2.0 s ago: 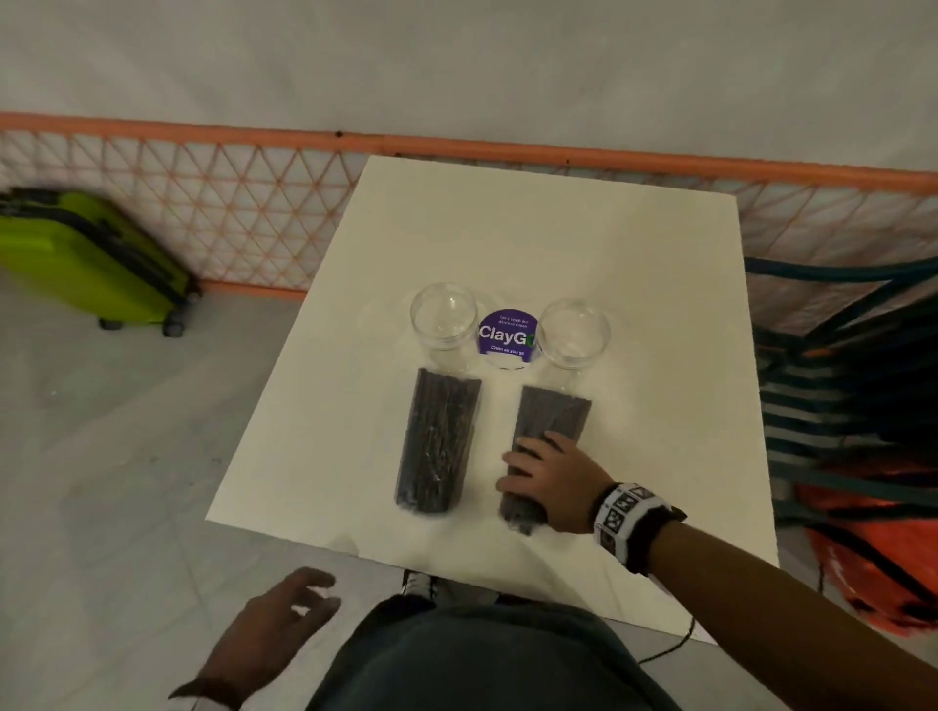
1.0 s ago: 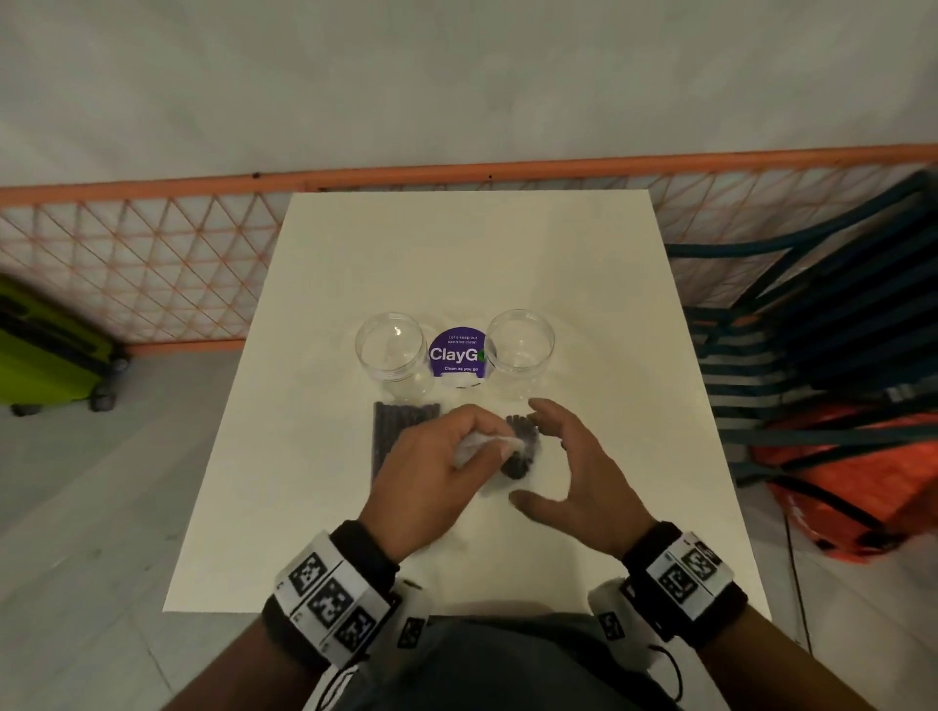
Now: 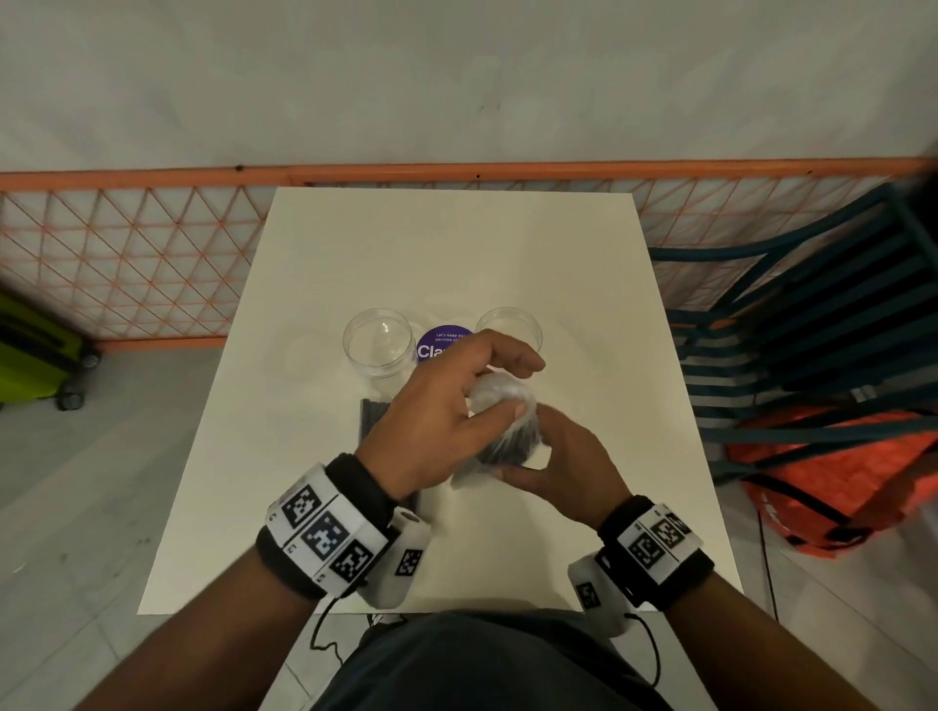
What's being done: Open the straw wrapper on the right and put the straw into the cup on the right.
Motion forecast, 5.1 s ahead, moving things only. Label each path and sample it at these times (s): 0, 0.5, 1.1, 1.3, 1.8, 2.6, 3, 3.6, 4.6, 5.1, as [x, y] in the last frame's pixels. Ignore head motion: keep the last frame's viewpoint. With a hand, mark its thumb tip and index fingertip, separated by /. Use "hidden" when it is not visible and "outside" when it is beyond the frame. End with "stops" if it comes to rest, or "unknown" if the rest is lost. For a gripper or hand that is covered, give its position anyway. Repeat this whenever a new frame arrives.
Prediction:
bundle of thin black straws: [501, 444] [494, 443] [497, 452] [502, 444] [505, 460] [509, 453] [508, 444] [515, 440] [464, 403] [450, 395]
clear plastic straw wrapper: [501, 425] [497, 427] [500, 433] [510, 425] [507, 447] [510, 458] [507, 458] [510, 452] [462, 405] [431, 413]
left hand: [520, 401]/[537, 358] [483, 464]/[481, 431] [489, 475]/[478, 441] [513, 463]/[478, 388] [518, 474]/[497, 412] [501, 478]/[493, 423] [487, 467]/[487, 442] [506, 480]/[489, 425] [476, 460]/[485, 414] [441, 329]/[490, 366]
right hand: [491, 469]/[504, 413] [488, 467]/[506, 423] [496, 469]/[505, 426] [498, 468]/[508, 444] [503, 481]/[510, 458] [505, 479]/[507, 443] [506, 470]/[506, 440] [488, 449]/[493, 430] [514, 386]/[464, 345] [457, 405]/[437, 360]

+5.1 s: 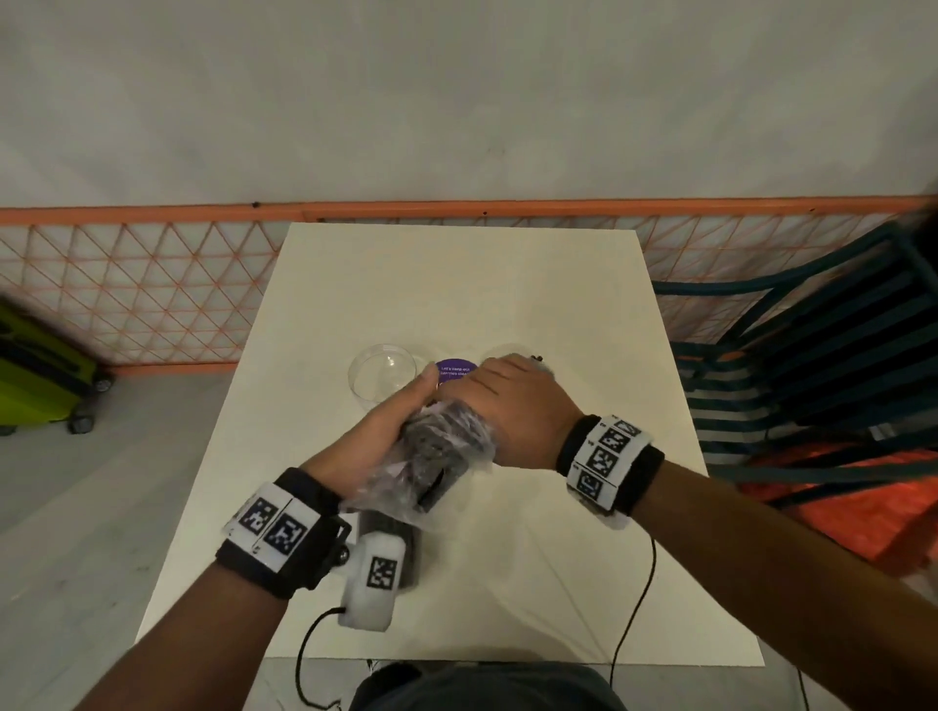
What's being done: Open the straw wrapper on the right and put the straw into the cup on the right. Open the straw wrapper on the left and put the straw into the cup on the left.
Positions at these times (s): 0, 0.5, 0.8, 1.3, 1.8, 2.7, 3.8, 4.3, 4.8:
bundle of thin black straws: [451, 437] [548, 316] [561, 298] [536, 324] [535, 333] [523, 370] stops
clear plastic straw wrapper: [432, 456] [558, 281] [582, 267] [547, 283] [549, 297] [646, 268] hidden hidden hidden
bundle of thick black straws: [388, 531] [388, 531] [388, 531] [388, 531] [388, 531] [388, 531] [388, 531] [388, 531] [386, 501]
clear plastic straw wrapper: [388, 531] [388, 531] [388, 531] [388, 531] [388, 531] [388, 531] [388, 531] [388, 531] [386, 501]
single black straw: hidden hidden hidden hidden hidden [547, 424] [535, 458] [595, 387] [527, 373]
left hand: [443, 374]/[492, 410] [425, 274]/[459, 279] [438, 469]/[436, 455] [390, 564]/[387, 550] [395, 566]/[391, 552] [401, 571]/[397, 558] [445, 555]/[437, 540] [399, 592]/[393, 581] [408, 550]/[349, 512]
right hand: [459, 447]/[440, 401] [507, 332]/[532, 316] [539, 290]/[567, 272] [514, 323]/[545, 299] [504, 336]/[539, 312] [577, 288]/[593, 277] [522, 461]/[543, 467] [585, 401]/[584, 408] [527, 373]/[535, 380]

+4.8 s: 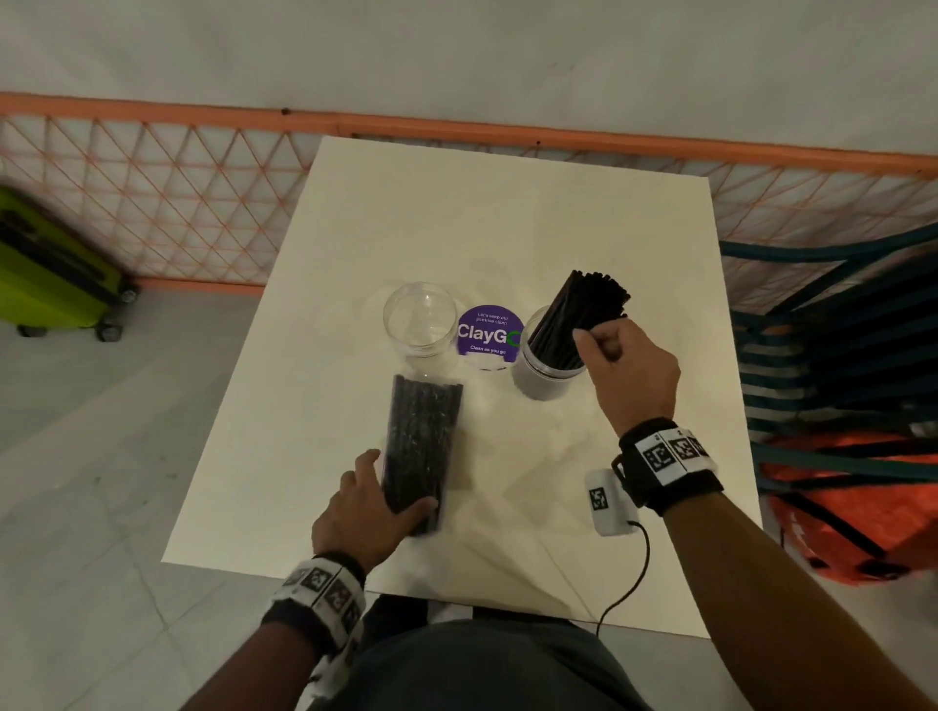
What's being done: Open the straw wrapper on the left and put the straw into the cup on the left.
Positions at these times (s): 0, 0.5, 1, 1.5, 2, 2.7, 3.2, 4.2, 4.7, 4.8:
bundle of thick black straws: [419, 452] [402, 457] [400, 416] [423, 407] [388, 435] [362, 441] [372, 436] [401, 419] [409, 422] [413, 426]
clear plastic straw wrapper: [419, 452] [402, 457] [399, 422] [422, 414] [383, 424] [360, 427] [370, 420] [407, 394] [404, 417] [415, 407]
single black straw: [586, 331] [514, 314] stops
left hand: [436, 500]/[376, 454] [408, 479]/[400, 483] [355, 401]/[392, 447] [402, 448]/[393, 440] [386, 393]/[394, 382] [372, 398]/[388, 379] [391, 384]/[402, 362] [380, 355]/[340, 221] [408, 451]/[405, 440] [421, 469]/[410, 444]
right hand: [584, 332]/[591, 340] [451, 519]/[428, 442] [402, 452]/[435, 405] [420, 443]/[447, 411] [468, 430]/[468, 383] [471, 439]/[467, 372] [434, 468]/[440, 377] [390, 435]/[422, 402] [399, 454]/[416, 405] [405, 460]/[415, 422]

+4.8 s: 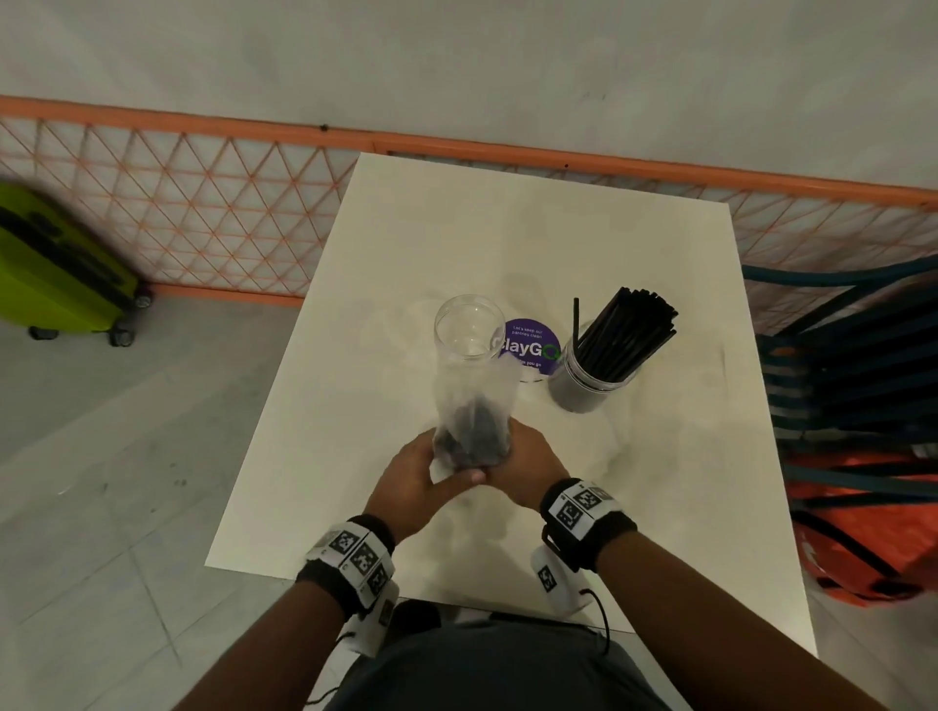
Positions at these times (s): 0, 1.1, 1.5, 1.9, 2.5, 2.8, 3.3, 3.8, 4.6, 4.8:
bundle of thick black straws: [473, 432] [469, 427] [467, 419] [485, 416] [474, 423] [477, 412] [443, 386] [473, 257] [507, 271] [502, 267]
clear plastic straw wrapper: [475, 413] [466, 454] [467, 444] [471, 436] [459, 436] [463, 427] [437, 395] [469, 249] [525, 235] [520, 227]
left hand: [479, 474]/[467, 450] [472, 458]/[460, 420] [467, 461]/[456, 429] [475, 464]/[452, 404] [447, 477]/[434, 430] [454, 479]/[442, 419] [421, 429]/[414, 383] [495, 166]/[459, 208] [420, 269]/[420, 287] [416, 357]/[412, 360]
right hand: [460, 466]/[468, 429] [464, 469]/[482, 390] [440, 466]/[468, 395] [466, 412]/[478, 388] [476, 398]/[475, 383] [475, 384]/[479, 369] [474, 418]/[444, 319] [435, 283]/[458, 242] [470, 257]/[509, 245] [462, 251]/[510, 241]

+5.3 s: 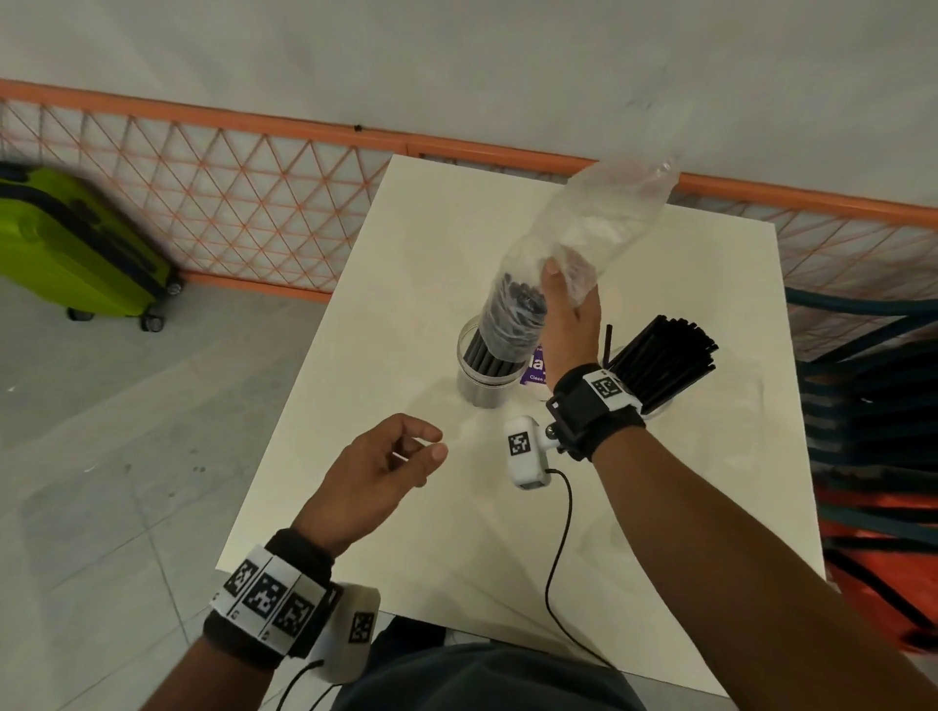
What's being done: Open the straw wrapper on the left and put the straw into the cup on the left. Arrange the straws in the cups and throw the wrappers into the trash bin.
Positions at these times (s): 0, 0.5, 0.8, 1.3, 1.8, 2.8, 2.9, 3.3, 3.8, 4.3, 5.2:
clear plastic straw wrapper: [572, 249] [836, 291] [832, 465] [675, 527] hidden hidden hidden hidden hidden hidden hidden
left hand: [442, 446]/[441, 440] [449, 466]/[447, 459] [486, 490]/[483, 481] [523, 464]/[512, 449] [547, 362]/[482, 282] [532, 347]/[512, 289] [533, 350]/[508, 283] [525, 345]/[504, 290] [548, 366]/[490, 277] [654, 429]/[598, 350] [677, 379]/[667, 348]
right hand: [547, 265]/[560, 254] [851, 290]/[851, 264] [848, 446]/[832, 457] [676, 482]/[733, 497] [642, 430]/[654, 418] [491, 325]/[530, 272] [488, 325]/[529, 269] [488, 329]/[535, 265] [657, 325]/[680, 295] [722, 359]/[748, 320] [669, 343]/[690, 316]

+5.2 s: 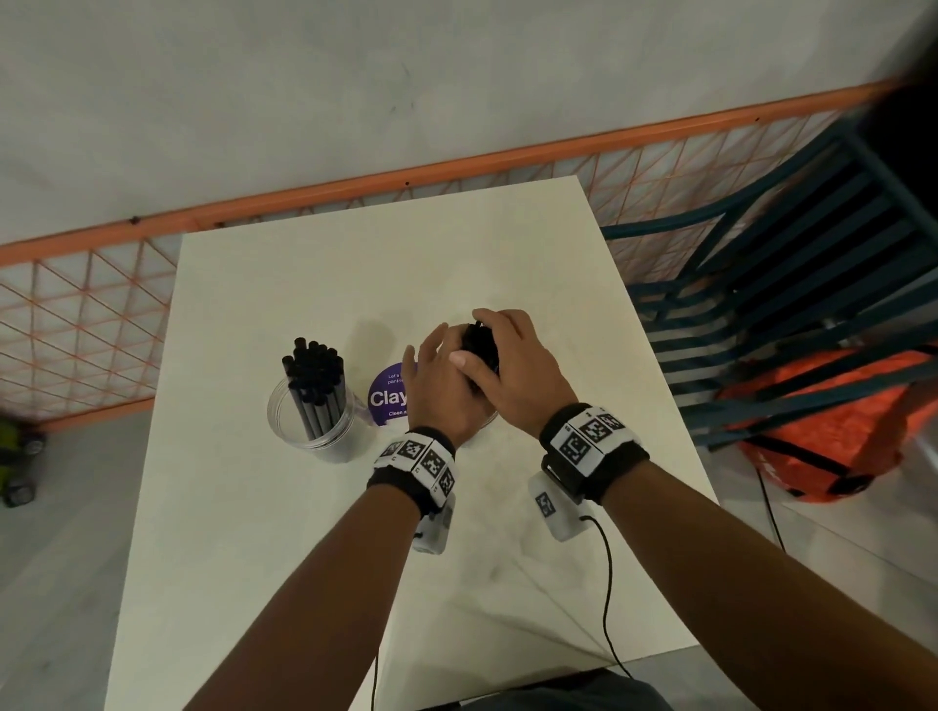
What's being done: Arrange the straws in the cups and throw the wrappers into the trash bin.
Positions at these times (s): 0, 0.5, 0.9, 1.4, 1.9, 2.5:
bundle of thin black straws: [479, 349] [473, 369] [488, 364] [483, 378] stops
clear plastic straw wrapper: hidden hidden hidden hidden [536, 535] [515, 599]
left hand: [497, 375]/[483, 345] [503, 396]/[483, 339] [511, 394]/[482, 348] [471, 412]/[420, 369] [553, 557]/[563, 505] [530, 574]/[558, 597]
right hand: [461, 351]/[480, 311] [448, 369]/[463, 314] [462, 353]/[484, 299] [612, 415]/[627, 396] [526, 507]/[520, 487] [488, 662]/[491, 583]

